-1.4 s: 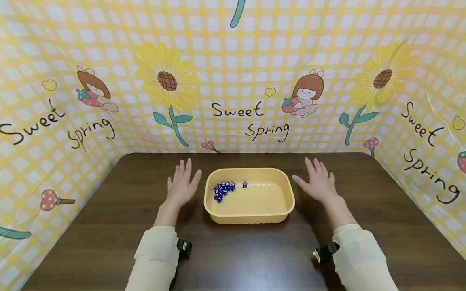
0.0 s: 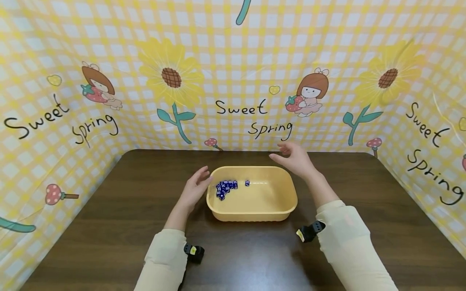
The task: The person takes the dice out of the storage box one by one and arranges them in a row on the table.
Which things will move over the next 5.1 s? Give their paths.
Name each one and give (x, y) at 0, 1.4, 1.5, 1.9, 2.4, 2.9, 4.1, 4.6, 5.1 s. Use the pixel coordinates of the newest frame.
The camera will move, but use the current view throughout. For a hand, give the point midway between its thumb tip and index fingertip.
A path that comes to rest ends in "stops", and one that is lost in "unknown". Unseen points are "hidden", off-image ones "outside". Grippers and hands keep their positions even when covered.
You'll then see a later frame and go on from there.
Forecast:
blue die with white pips: (247, 183) (247, 183) (247, 183) (247, 183) (245, 184) (245, 185) (253, 173) (256, 163) (267, 157)
right hand: (264, 150) (240, 180) unknown

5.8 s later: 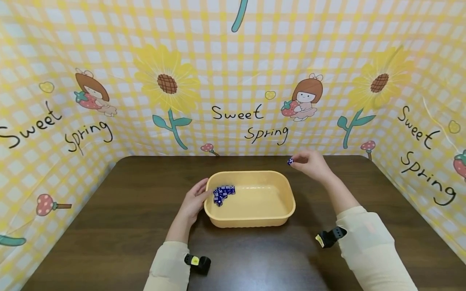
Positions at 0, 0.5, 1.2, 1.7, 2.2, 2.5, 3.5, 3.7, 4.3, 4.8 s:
blue die with white pips: (290, 162) (296, 172) (302, 189) (301, 196) stops
right hand: (282, 162) (288, 172) (293, 190) (293, 195) (293, 197) (293, 197) (307, 177) (306, 169) (296, 150) (270, 147)

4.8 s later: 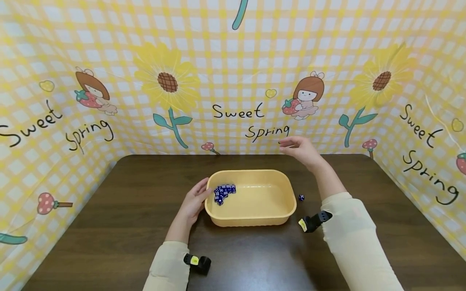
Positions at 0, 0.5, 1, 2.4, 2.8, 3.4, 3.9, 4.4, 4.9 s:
blue die with white pips: (221, 202) (221, 202) (221, 202) (220, 201) (220, 201) (220, 201) (219, 201) (222, 195) (232, 181)
right hand: (271, 146) (241, 158) (222, 180) (214, 203) (214, 204) (214, 204) (214, 204) (217, 195) (225, 182)

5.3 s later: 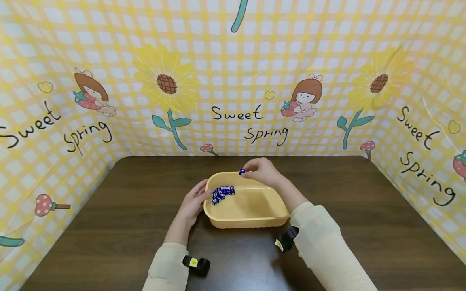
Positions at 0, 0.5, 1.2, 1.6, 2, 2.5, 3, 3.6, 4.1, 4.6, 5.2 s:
blue die with white pips: (242, 172) (260, 164) (297, 167) (307, 177) (311, 186) (312, 195) (308, 197) (305, 199) stops
right hand: (235, 173) (253, 166) (289, 168) (300, 179) (304, 187) (303, 194) (300, 197) (297, 198) (296, 198) (298, 195) (304, 173)

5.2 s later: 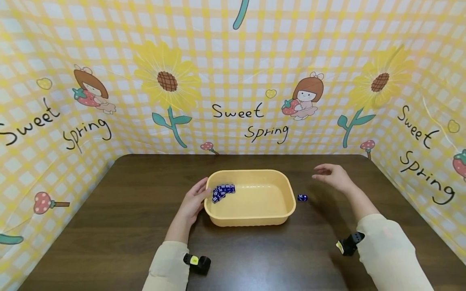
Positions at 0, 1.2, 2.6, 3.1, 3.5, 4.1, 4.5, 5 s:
right hand: (305, 172) (292, 142) (226, 176) (219, 187) (217, 191) (214, 193) stops

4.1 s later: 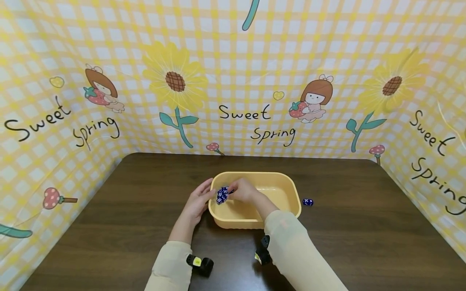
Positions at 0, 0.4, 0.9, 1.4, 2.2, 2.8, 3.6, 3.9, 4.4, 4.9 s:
blue die with white pips: (226, 196) (226, 195) (226, 196) (227, 196) (229, 193) (238, 180) (264, 161) (276, 159) (296, 163) (311, 173)
right hand: (219, 194) (221, 195) (220, 198) (222, 199) (223, 195) (230, 180) (256, 162) (267, 160) (287, 164) (302, 174)

